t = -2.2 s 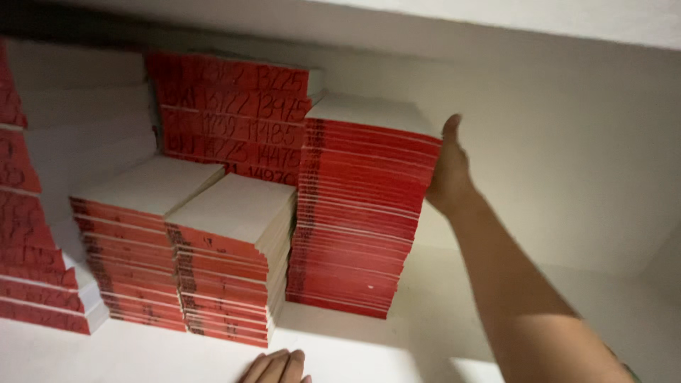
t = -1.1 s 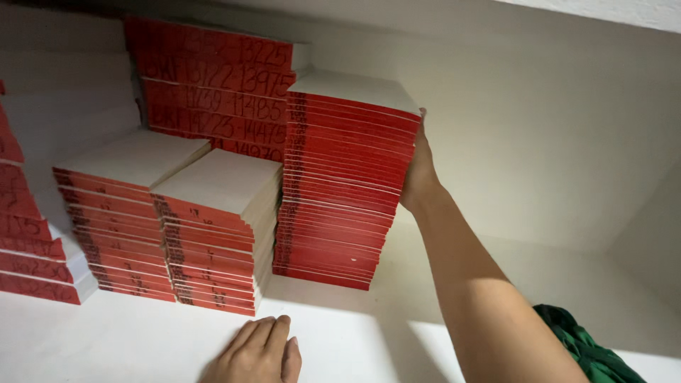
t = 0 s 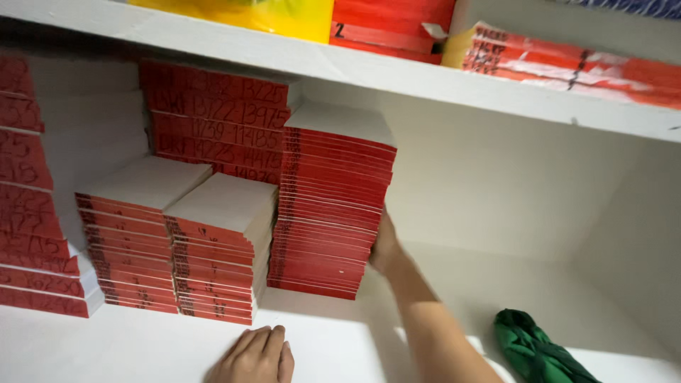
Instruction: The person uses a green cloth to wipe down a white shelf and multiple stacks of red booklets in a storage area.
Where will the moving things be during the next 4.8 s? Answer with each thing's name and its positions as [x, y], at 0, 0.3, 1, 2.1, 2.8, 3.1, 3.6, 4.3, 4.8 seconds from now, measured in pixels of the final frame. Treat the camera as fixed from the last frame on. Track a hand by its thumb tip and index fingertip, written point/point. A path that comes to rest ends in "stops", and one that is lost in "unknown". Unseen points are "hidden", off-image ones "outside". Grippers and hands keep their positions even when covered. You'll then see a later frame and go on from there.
right hand: [367, 204]/[350, 213] [365, 213]/[352, 230] [387, 164]/[364, 183] [360, 218]/[358, 229] [369, 218]/[363, 234] [360, 225]/[357, 241] [386, 220]/[349, 231] [354, 237]/[357, 244] [356, 239]/[360, 246]

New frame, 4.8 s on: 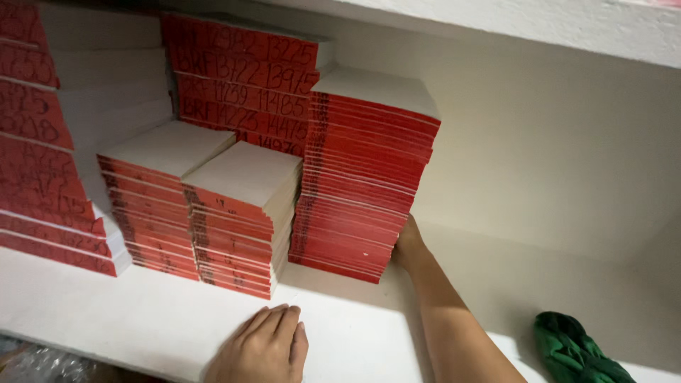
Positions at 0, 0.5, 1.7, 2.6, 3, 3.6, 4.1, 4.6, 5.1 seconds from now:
green cloth: [577, 354] [577, 354] [556, 347] [560, 350] [555, 340] [554, 340] [560, 348] [570, 351] [566, 342]
left hand: [299, 333]/[297, 317] [290, 333]/[287, 330] [295, 342]/[301, 313] [274, 323]/[289, 298] [265, 322]/[278, 310] [282, 336]/[289, 313] [283, 338]/[292, 314] [305, 356]/[306, 320] [305, 361]/[304, 328]
right hand: [384, 221]/[388, 228] [383, 228]/[383, 236] outside/[561, 350] [541, 382]/[568, 355] [541, 378]/[569, 343] [540, 377]/[568, 339] [545, 381]/[578, 342] outside/[596, 346] [550, 375]/[586, 340]

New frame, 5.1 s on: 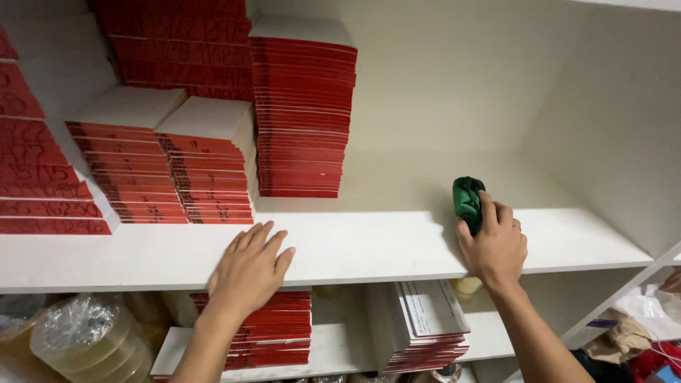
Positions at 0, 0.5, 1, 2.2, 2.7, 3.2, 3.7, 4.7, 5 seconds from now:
green cloth: [472, 207] [472, 205] [472, 208] [477, 224] [477, 224] [477, 224] [466, 214] [425, 215] [381, 228]
white form booklet with red spine: [433, 307] [433, 307] [433, 307] [433, 307] [433, 306] [427, 345] [459, 298] [416, 245] [424, 240]
left hand: [292, 257]/[285, 241] [291, 252]/[274, 234] [286, 251]/[272, 238] [286, 257]/[285, 245] [427, 346]/[398, 327] [408, 365]/[396, 341] [454, 283]/[452, 255] [396, 283]/[360, 212] [389, 279]/[355, 211]
right hand: [463, 229]/[483, 200] [460, 232]/[482, 200] [460, 232]/[482, 202] [492, 327]/[495, 313] [465, 330]/[469, 351] outside [460, 238]/[477, 204] [415, 242]/[424, 213] [383, 256]/[392, 221]

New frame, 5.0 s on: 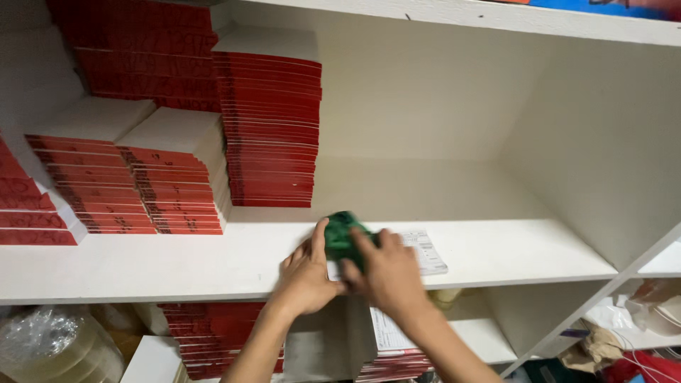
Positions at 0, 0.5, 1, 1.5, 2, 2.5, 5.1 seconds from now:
green cloth: [349, 240] [350, 245] [430, 230] [484, 231] [419, 249] [423, 238] hidden
white form booklet with red spine: [389, 253] [393, 251] [383, 259] [412, 273] [390, 274] [390, 274] [152, 259]
left hand: [352, 293]/[322, 224] [352, 295]/[324, 228] [357, 304]/[351, 272] [370, 273]/[368, 263] [335, 262]/[340, 272] [337, 266]/[340, 263] [128, 296]/[143, 264]
right hand: [349, 269]/[359, 234] [347, 276]/[354, 241] [426, 249]/[442, 227] [481, 247]/[499, 229] [420, 287]/[434, 248] [417, 269]/[427, 244] unknown

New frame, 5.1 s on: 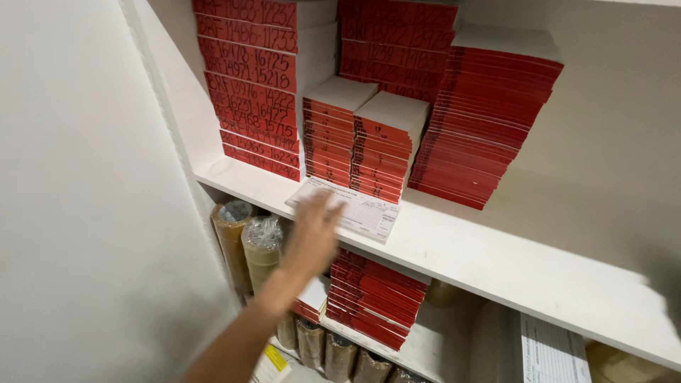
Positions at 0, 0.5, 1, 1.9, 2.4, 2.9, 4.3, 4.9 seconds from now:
green cloth: hidden hidden outside outside outside outside [594, 268] [534, 241]
white form booklet with red spine: [553, 352] [553, 352] [553, 352] [556, 355] [543, 364] outside [541, 270] [527, 264]
left hand: [325, 229]/[340, 210] [408, 261]/[404, 242] [404, 260]/[412, 243] outside/[514, 365] [493, 376]/[484, 358] [629, 370]/[635, 357] [497, 299]/[488, 234] [481, 296]/[471, 203]

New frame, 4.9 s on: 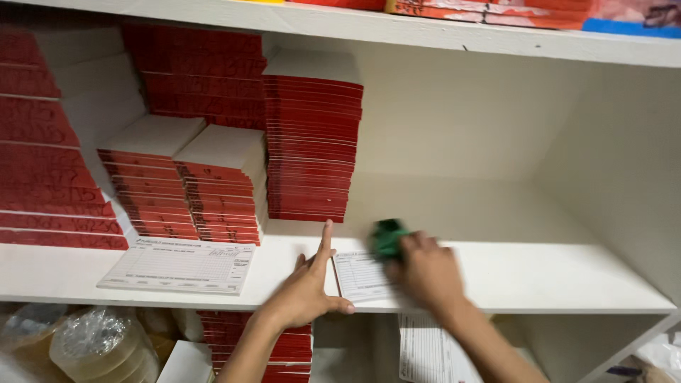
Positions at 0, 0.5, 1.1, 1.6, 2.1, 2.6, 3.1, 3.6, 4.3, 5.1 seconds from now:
green cloth: [390, 243] [343, 261] [341, 265] [447, 240] [494, 236] [402, 236] [403, 235] [366, 259] [454, 237] [460, 239]
white form booklet with red spine: [383, 274] [404, 271] [407, 271] [394, 272] [413, 270] [381, 282] [375, 277] [376, 279] [393, 265] [191, 276]
left hand: [355, 318]/[326, 227] [355, 317]/[326, 226] [345, 308]/[323, 230] [355, 321]/[351, 289] [357, 275]/[351, 264] [327, 271]/[334, 276] [325, 281]/[326, 273] [332, 281]/[328, 276] [367, 267]/[360, 255] [129, 300]/[168, 269]
right hand: [395, 268]/[406, 255] [348, 294]/[358, 274] [348, 298]/[359, 283] [448, 261]/[458, 250] [496, 245]/[495, 251] [404, 269]/[416, 246] [403, 260]/[417, 247] [377, 293]/[382, 270] [455, 244]/[463, 237] [460, 246]/[469, 245]

